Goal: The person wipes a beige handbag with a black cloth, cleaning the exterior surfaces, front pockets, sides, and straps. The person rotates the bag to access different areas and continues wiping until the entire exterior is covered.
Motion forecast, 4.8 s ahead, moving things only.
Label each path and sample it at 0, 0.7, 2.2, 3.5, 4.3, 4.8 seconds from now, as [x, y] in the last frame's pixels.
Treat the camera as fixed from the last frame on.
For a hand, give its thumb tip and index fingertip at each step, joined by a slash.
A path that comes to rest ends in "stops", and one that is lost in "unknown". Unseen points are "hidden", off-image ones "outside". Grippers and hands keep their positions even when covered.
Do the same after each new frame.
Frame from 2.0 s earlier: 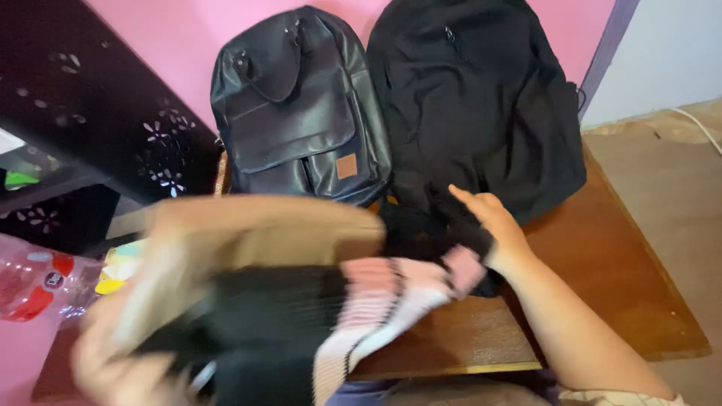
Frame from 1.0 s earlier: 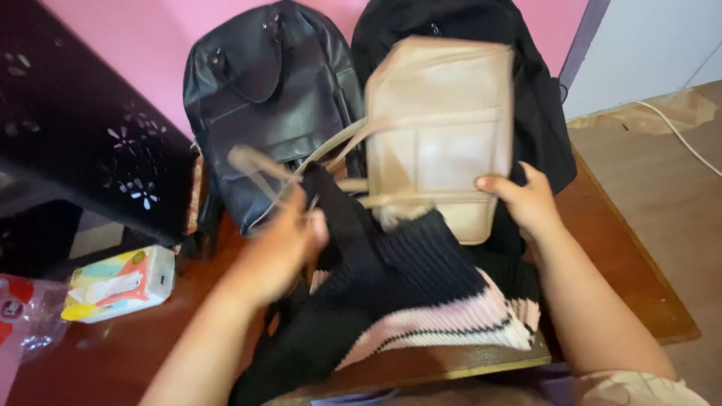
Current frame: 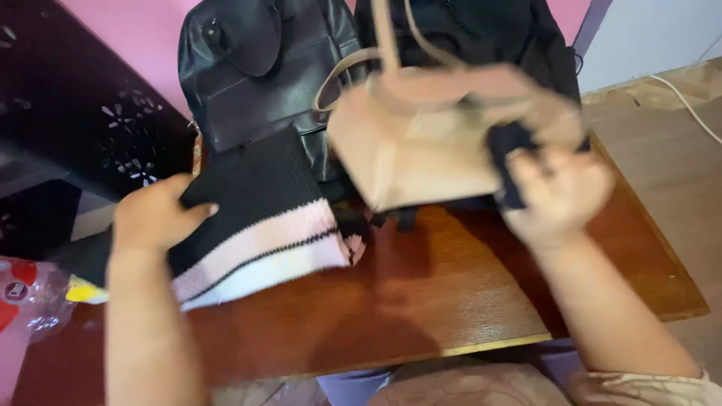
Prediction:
beige handbag: [446, 135] [430, 189] [431, 198] [424, 196] [432, 193] [419, 199]
black, pink and white knitted bag: [243, 226] [224, 246] stops
black cloth: [510, 158] [538, 221] [458, 213] [493, 195] [406, 190] [432, 188]
left hand: [212, 215]/[198, 193] [389, 216]/[347, 160] [397, 247]/[380, 187] [396, 245]/[379, 185] [394, 244]/[360, 177] [395, 242]/[356, 177]
right hand: [509, 168]/[522, 153] [509, 193]/[533, 167] [455, 233]/[450, 200] [476, 183]/[483, 153] [403, 211]/[401, 181] [423, 213]/[417, 188]

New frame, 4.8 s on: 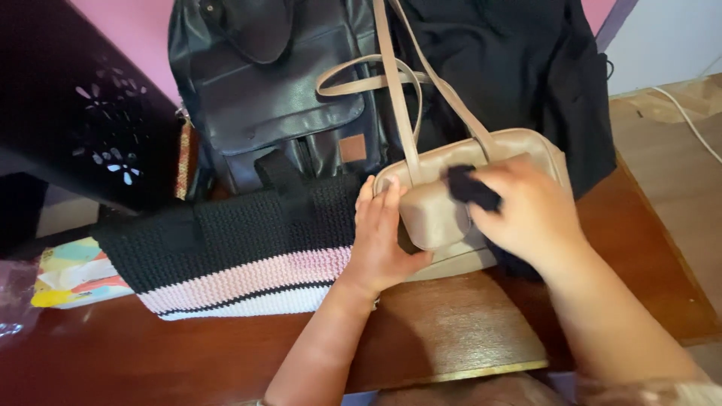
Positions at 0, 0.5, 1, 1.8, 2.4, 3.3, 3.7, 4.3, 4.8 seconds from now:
beige handbag: [463, 205] [471, 199] [474, 200] [482, 198] [484, 198] [456, 219] [481, 208] [451, 211] [453, 217]
black cloth: [476, 194] [457, 222] [462, 246] [449, 206] [425, 217] [480, 212] [459, 214] [496, 185] [499, 193]
left hand: [428, 250]/[395, 179] [425, 251]/[392, 176] [433, 248]/[423, 193] [401, 135]/[396, 154] [390, 138]/[396, 161] [387, 135]/[395, 160] [383, 133]/[392, 160] [383, 132]/[391, 159] [382, 137]/[388, 165]
right hand: [464, 221]/[458, 193] [452, 246]/[447, 217] [460, 268]/[449, 239] [447, 223]/[450, 191] [426, 233]/[421, 204] [459, 196]/[452, 176] [432, 193]/[421, 168] [474, 154]/[463, 114] [471, 162]/[461, 129]

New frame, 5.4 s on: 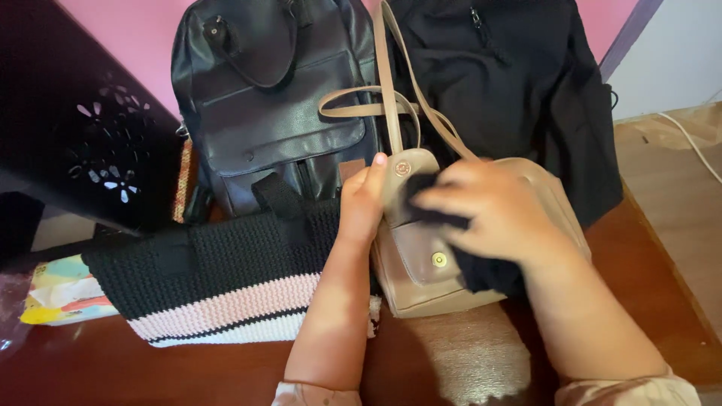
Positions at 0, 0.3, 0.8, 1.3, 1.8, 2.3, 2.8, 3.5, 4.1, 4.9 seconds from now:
beige handbag: [474, 237] [466, 236] [477, 231] [482, 238] [466, 227] [462, 228] [464, 228] [464, 225] [462, 221] [477, 229]
black cloth: [468, 242] [531, 232] [607, 233] [552, 247] [512, 206] [507, 205] [527, 223] [535, 230] [546, 232] [633, 198]
left hand: [381, 157]/[387, 186] [394, 161]/[385, 183] [512, 257]/[509, 212] [462, 169]/[457, 174] [452, 130]/[444, 144] [446, 130]/[442, 141] [444, 130]/[440, 146] [444, 130]/[440, 142] [438, 127]/[430, 145] [474, 246]/[481, 227]
right hand: [445, 213]/[432, 188] [520, 188]/[503, 150] [606, 188]/[602, 150] [542, 233]/[508, 209] [493, 173]/[490, 143] [489, 164]/[503, 144] [497, 171]/[513, 150] [509, 177]/[521, 157] [518, 168]/[535, 140] [662, 133]/[689, 121]

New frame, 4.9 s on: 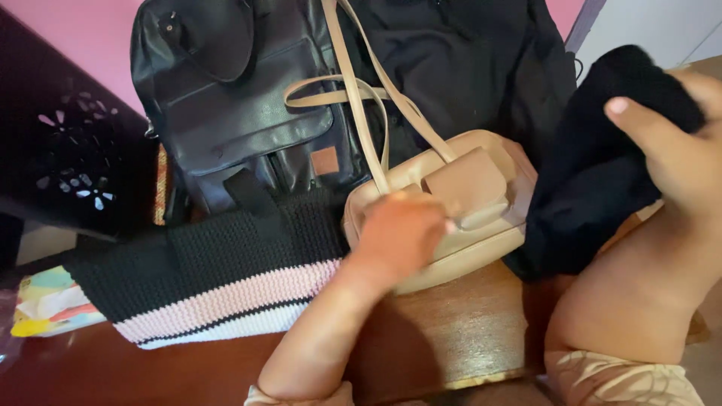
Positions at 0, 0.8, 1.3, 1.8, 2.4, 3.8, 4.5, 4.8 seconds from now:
beige handbag: [446, 212] [441, 217] [445, 221] [434, 207] [435, 203] [436, 187] [435, 186] [438, 193]
black cloth: [592, 169] [546, 200] [539, 203] [521, 207] [521, 204] [470, 250] [486, 251] [457, 260]
left hand: [444, 230]/[450, 210] [370, 201]/[351, 187] [379, 196]/[371, 199] [369, 187]/[352, 181] [375, 183]/[361, 177] [363, 169]/[347, 164] [366, 173]/[349, 168] [370, 174]/[353, 169]
right hand: [613, 102]/[639, 88] [527, 138]/[535, 126] [493, 145]/[498, 132] [517, 208]/[516, 170] [518, 216]/[520, 176] [429, 273]/[453, 235] [425, 258]/[427, 217] [443, 280]/[442, 239]

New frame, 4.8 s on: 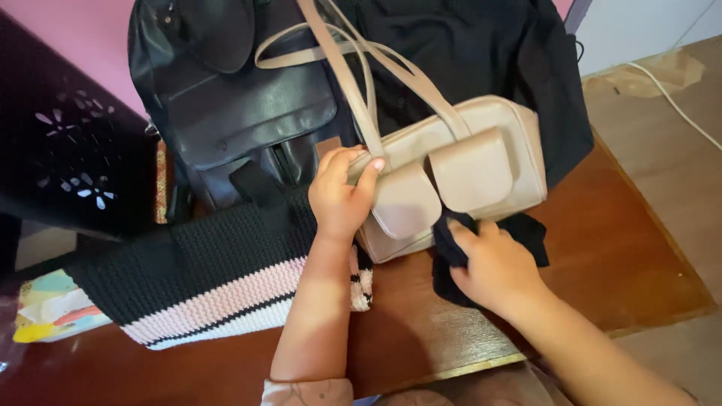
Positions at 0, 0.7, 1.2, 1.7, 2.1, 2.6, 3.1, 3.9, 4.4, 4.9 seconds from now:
black cloth: [468, 246] [443, 200] [453, 238] [459, 276] [499, 291] [492, 225] [455, 250] [535, 195] [537, 257] [527, 242]
left hand: [380, 160]/[363, 156] [397, 173]/[375, 162] [386, 164]/[375, 158] [388, 165]/[376, 159] [376, 164]/[366, 157] [364, 160]/[354, 154] stops
right hand: [455, 266]/[453, 225] [432, 209]/[434, 156] [438, 227]/[441, 181] [439, 263]/[446, 224] [493, 304]/[480, 251] [472, 238]/[514, 198] [410, 292]/[429, 247] [545, 172]/[559, 111] [564, 265]/[545, 218] [554, 195]/[563, 172]

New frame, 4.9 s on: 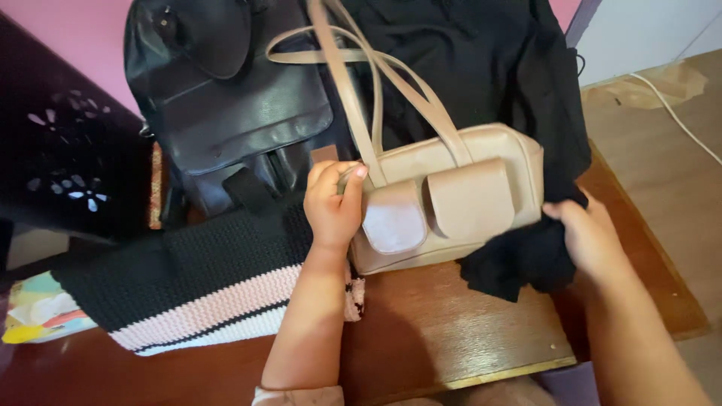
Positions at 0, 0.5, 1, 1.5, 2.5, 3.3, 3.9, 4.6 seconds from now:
beige handbag: [447, 201] [447, 177] [448, 173] [449, 173] [447, 179] [442, 175] [447, 176] [442, 198]
black cloth: [525, 254] [464, 270] [410, 297] [448, 241] [407, 281] [508, 227] [431, 254] [456, 176]
right hand: [552, 207]/[561, 183] [476, 244]/[480, 243] [415, 326]/[410, 301] [447, 256]/[471, 227] [401, 326]/[392, 280] [487, 258]/[516, 213] [366, 269]/[366, 225] [475, 210]/[467, 170]

